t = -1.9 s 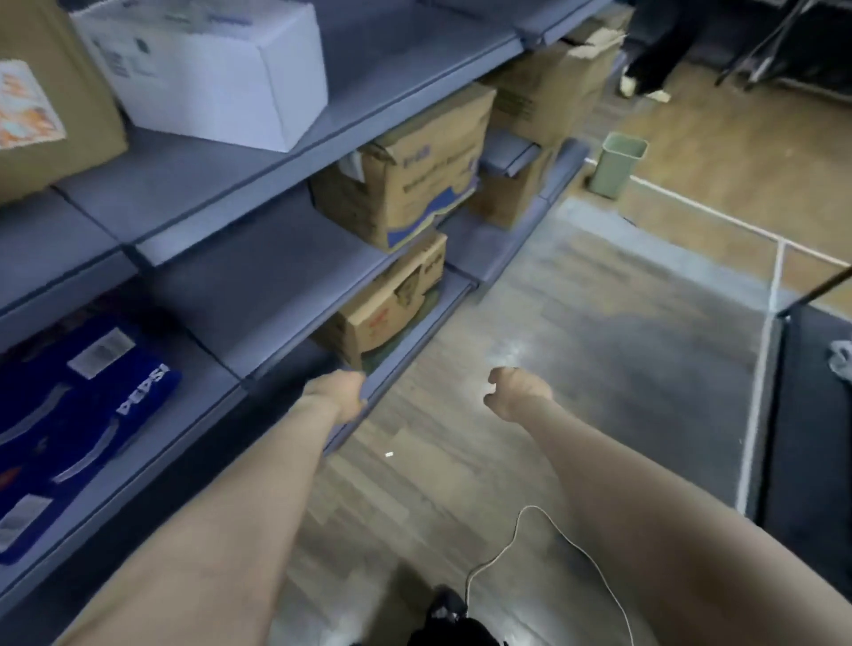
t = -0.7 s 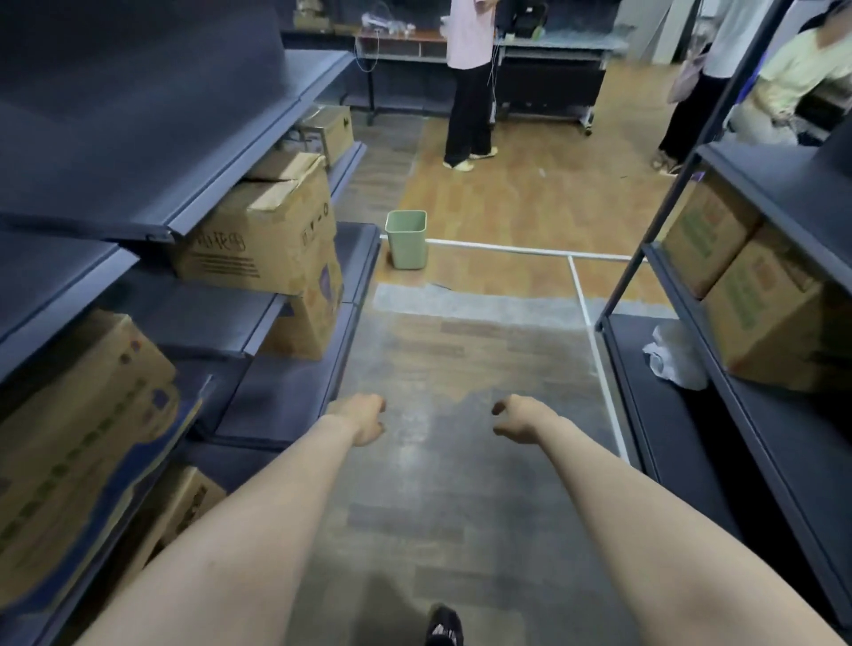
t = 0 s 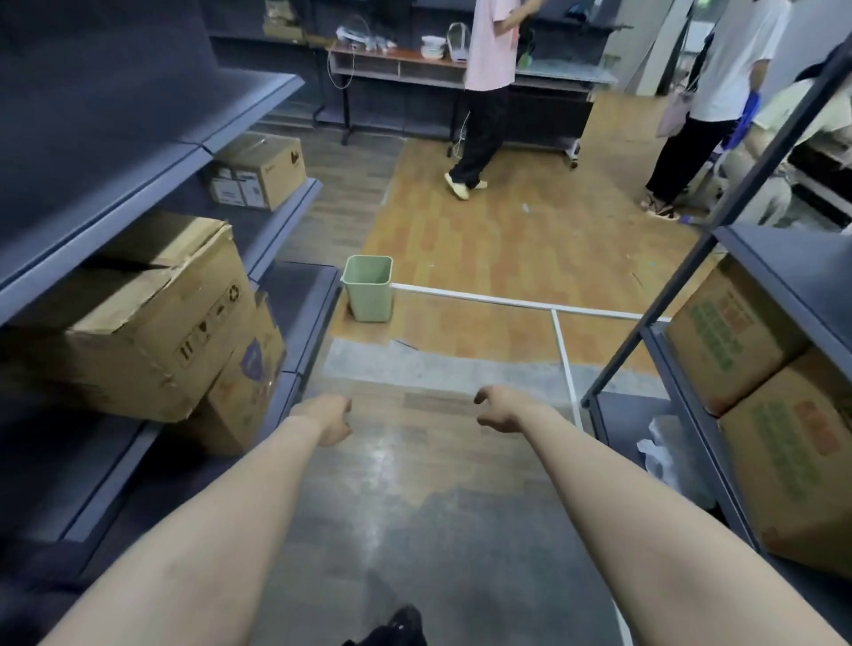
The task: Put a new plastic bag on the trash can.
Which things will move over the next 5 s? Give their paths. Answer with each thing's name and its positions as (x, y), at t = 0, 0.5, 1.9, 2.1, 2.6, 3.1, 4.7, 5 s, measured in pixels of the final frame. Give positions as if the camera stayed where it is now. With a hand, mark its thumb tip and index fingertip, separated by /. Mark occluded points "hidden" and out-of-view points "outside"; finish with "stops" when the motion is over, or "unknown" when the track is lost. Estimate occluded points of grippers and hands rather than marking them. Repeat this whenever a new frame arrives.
white plastic bag with blue print: hidden hidden hidden hidden (259, 312) (259, 312) (251, 314) (294, 277)
left hand: (350, 425)/(346, 405) (402, 299)/(395, 292) (331, 216)/(320, 222) (317, 234)/(306, 243) (304, 278)/(298, 283) (295, 313)/(286, 316) (256, 303)/(250, 310) (295, 278)/(279, 275)
right hand: (482, 414)/(478, 397) (506, 288)/(499, 283) (375, 186)/(369, 192) (358, 204)/(353, 210) (348, 245)/(343, 249) (341, 267)/(334, 266) (345, 252)/(340, 249) (348, 258)/(342, 254)

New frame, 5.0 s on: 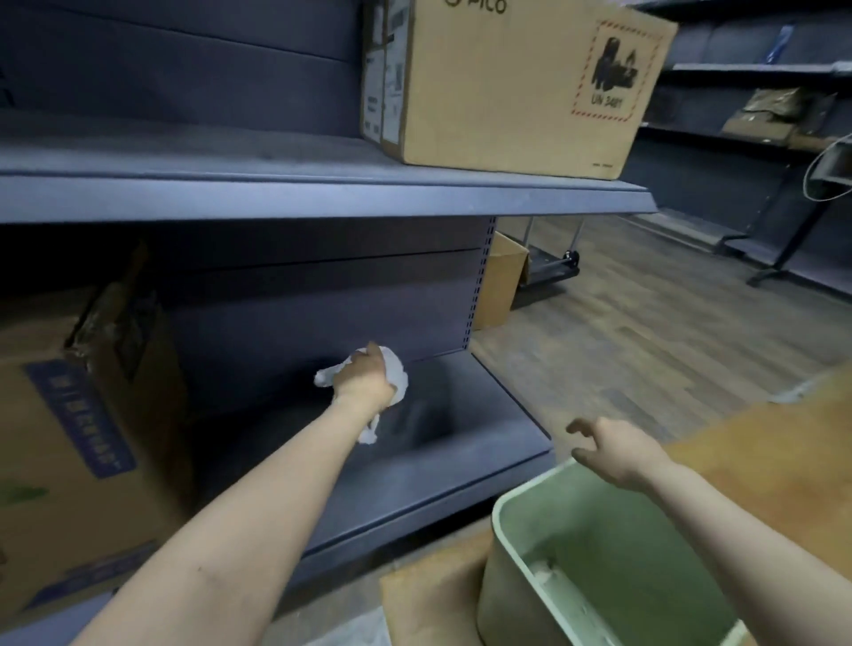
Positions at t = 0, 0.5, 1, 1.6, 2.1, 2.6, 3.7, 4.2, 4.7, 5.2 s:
white plastic bag with blue print: (378, 380) (577, 446) (610, 495) (604, 431) (595, 452) (558, 434) (581, 436) (559, 480) (576, 453) (586, 463)
left hand: (386, 386)/(364, 354) (595, 435)/(555, 408) (535, 457)/(538, 455) (528, 334)/(561, 386) (537, 386)/(535, 394) (491, 397)/(493, 401) (466, 334)/(467, 352) (466, 355)/(462, 385) (588, 407)/(592, 404) (479, 370)/(492, 376)
right hand: (573, 449)/(566, 424) (550, 441)/(566, 392) (641, 453)/(653, 462) (555, 400)/(558, 349) (653, 380)/(666, 405) (754, 330)/(709, 352) (697, 460)/(664, 421) (670, 429)/(678, 365) (578, 399)/(591, 347) (686, 372)/(663, 368)

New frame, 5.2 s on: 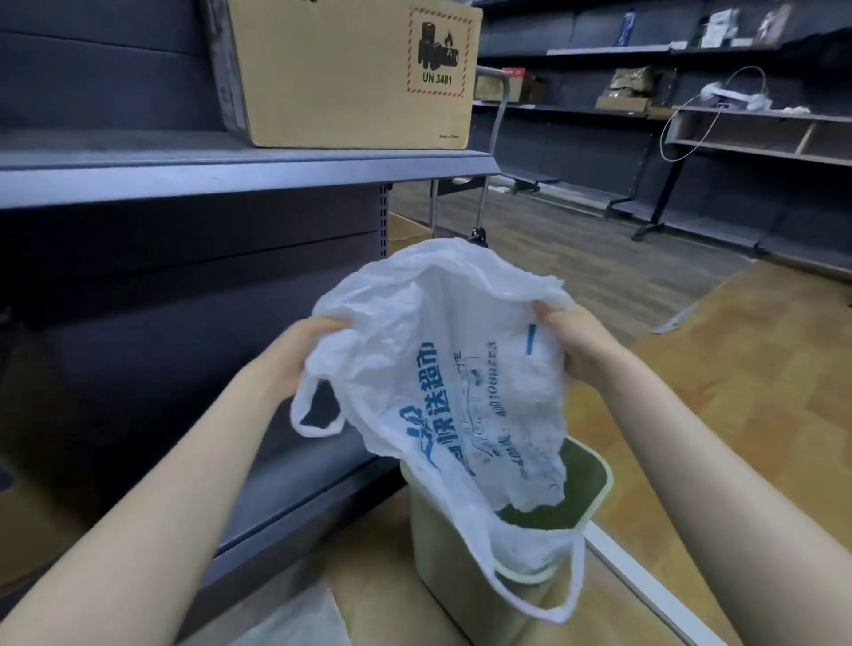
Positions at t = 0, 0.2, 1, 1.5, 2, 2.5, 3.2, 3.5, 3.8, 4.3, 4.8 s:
white plastic bag with blue print: (453, 386) (467, 397) (484, 377) (495, 379) (479, 386) (489, 421) (529, 384) (544, 392) (540, 391) (510, 402) (543, 368)
left hand: (357, 327)/(370, 330) (306, 322)/(302, 316) (374, 458)/(456, 425) (397, 349)/(426, 338) (407, 334)/(427, 326) (411, 321)/(428, 324) (377, 353)/(386, 370) (409, 416)/(396, 420) (454, 388)/(475, 361) (443, 381)/(441, 329) (432, 353)/(448, 304)
right hand: (526, 298)/(512, 300) (567, 310)/(564, 322) (567, 272)/(559, 282) (608, 278)/(603, 291) (494, 315)/(514, 307) (458, 349)/(467, 370) (675, 382)/(638, 379) (624, 359)/(683, 363) (653, 339)/(680, 345) (606, 405)/(582, 333) (652, 367)/(622, 347)

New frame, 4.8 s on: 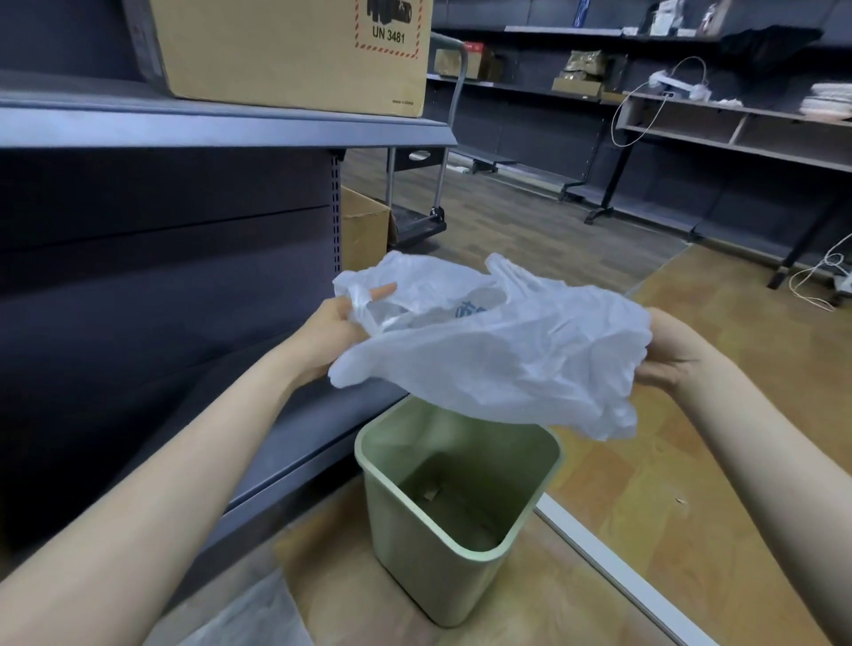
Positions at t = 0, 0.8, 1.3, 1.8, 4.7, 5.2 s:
white plastic bag with blue print: (499, 346) (459, 422) (448, 426) (412, 405) hidden (493, 500)
left hand: (385, 333)/(401, 281) (401, 377)/(388, 387) (386, 375)/(379, 361) (378, 470)/(413, 435) unknown
right hand: (605, 344)/(576, 324) (535, 388)/(524, 326) (495, 381)/(515, 322) (458, 452)/(470, 362) unknown

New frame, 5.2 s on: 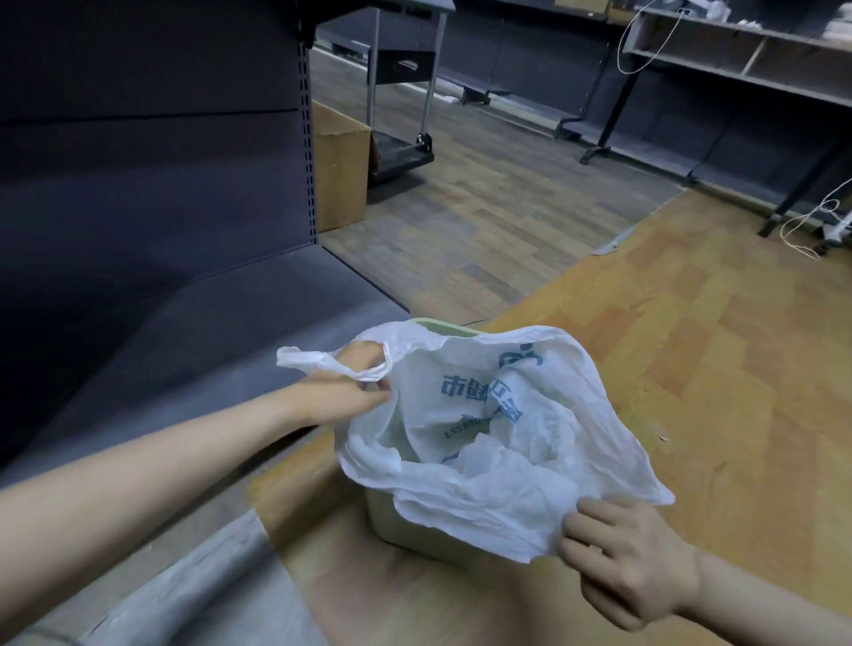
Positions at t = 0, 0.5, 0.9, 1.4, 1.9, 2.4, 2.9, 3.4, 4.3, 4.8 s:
white plastic bag with blue print: (486, 437) (468, 437) (473, 425) (473, 440) (464, 407) (461, 419) (464, 431) (469, 422) (460, 415) (434, 423)
light green trash can: (446, 506) (446, 506) (446, 506) (447, 506) (449, 506) (437, 526) (447, 527) (438, 520) (421, 507) (431, 539)
left hand: (392, 393)/(382, 397) (389, 376)/(398, 366) (431, 346)/(431, 323) (423, 333)/(405, 345) (393, 430)/(389, 435) (380, 428)/(393, 442) (400, 444)/(361, 430) (401, 467)/(379, 443) (359, 406)/(371, 418) (378, 486)/(402, 432)
right hand: (579, 540)/(578, 552) (523, 453)/(537, 359) (516, 401)/(546, 343) (534, 367)/(567, 349) (560, 435)/(564, 452) (530, 522)/(489, 493) (495, 495)/(524, 508) (561, 447)/(563, 464) (481, 534)/(482, 503) (532, 520)/(512, 466)

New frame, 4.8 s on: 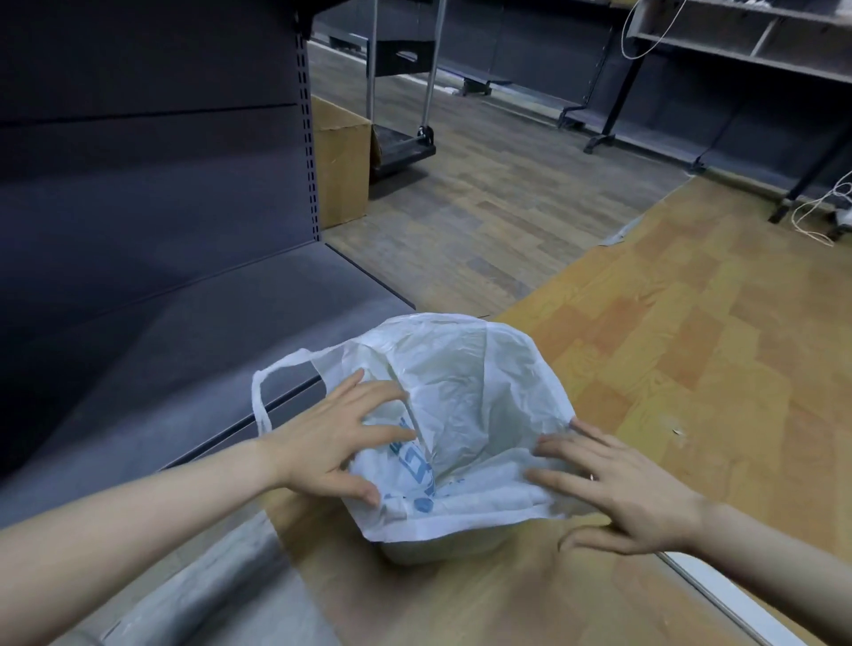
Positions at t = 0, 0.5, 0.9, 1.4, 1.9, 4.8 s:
white plastic bag with blue print: (446, 424) (454, 434) (458, 436) (456, 430) (460, 424) (491, 414)
left hand: (391, 491)/(413, 433) (383, 352)/(385, 395) (397, 532)/(425, 438) (451, 531)/(421, 492) (373, 547)/(371, 512) (398, 499)/(381, 509)
right hand: (550, 523)/(527, 467) (543, 471)/(488, 459) (563, 495)/(503, 490) (515, 497)/(506, 467) (525, 492)/(558, 492) (454, 479)/(426, 413)

